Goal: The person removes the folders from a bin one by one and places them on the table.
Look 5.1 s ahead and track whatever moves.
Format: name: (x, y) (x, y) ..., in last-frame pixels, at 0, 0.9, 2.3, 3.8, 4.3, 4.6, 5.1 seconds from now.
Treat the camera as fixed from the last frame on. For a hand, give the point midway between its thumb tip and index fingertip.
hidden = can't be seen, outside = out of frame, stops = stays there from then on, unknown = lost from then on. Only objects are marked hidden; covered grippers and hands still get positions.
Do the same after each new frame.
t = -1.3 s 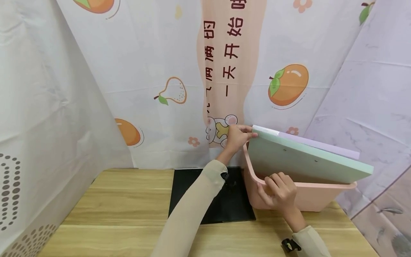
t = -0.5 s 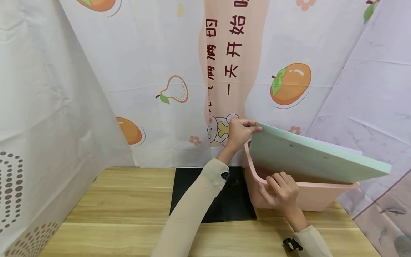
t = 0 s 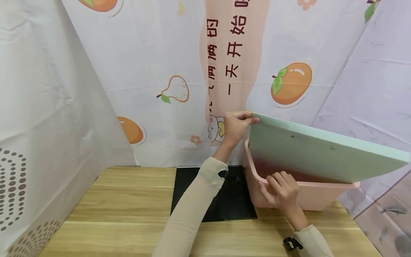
mint green folder: (315, 153) (289, 137) (209, 136) (195, 162) (198, 170) (200, 175) (202, 177)
left hand: (258, 116) (220, 101) (141, 116) (150, 130) (153, 136) (155, 143) (158, 147)

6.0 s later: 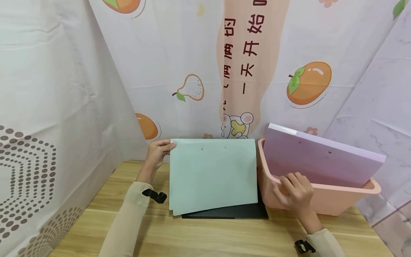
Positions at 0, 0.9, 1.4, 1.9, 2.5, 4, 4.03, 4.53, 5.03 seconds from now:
mint green folder: (214, 176) (215, 181) (216, 180) (216, 180) (214, 180) (216, 186) stops
left hand: (172, 143) (177, 147) (177, 147) (176, 148) (174, 149) (178, 153) stops

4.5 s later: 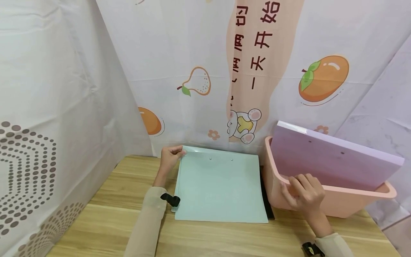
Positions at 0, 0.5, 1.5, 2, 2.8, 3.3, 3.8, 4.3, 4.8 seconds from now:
left hand: (183, 149) (182, 149) (183, 151) (185, 152) stops

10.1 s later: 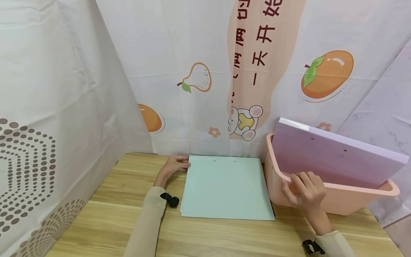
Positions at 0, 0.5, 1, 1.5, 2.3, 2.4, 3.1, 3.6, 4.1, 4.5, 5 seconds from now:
left hand: (188, 163) (187, 161) (188, 160) (188, 157) (189, 152) (189, 152) (190, 147) (212, 142) (248, 135) (266, 123) (272, 121)

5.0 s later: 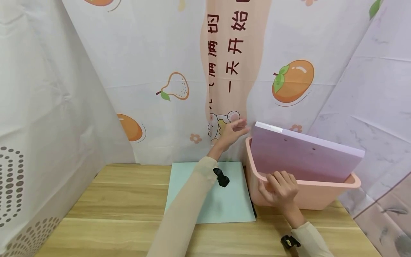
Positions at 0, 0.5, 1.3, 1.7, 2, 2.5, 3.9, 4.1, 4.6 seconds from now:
left hand: (248, 125) (255, 125) (256, 129) (255, 134) (255, 134) (257, 134) (260, 133) stops

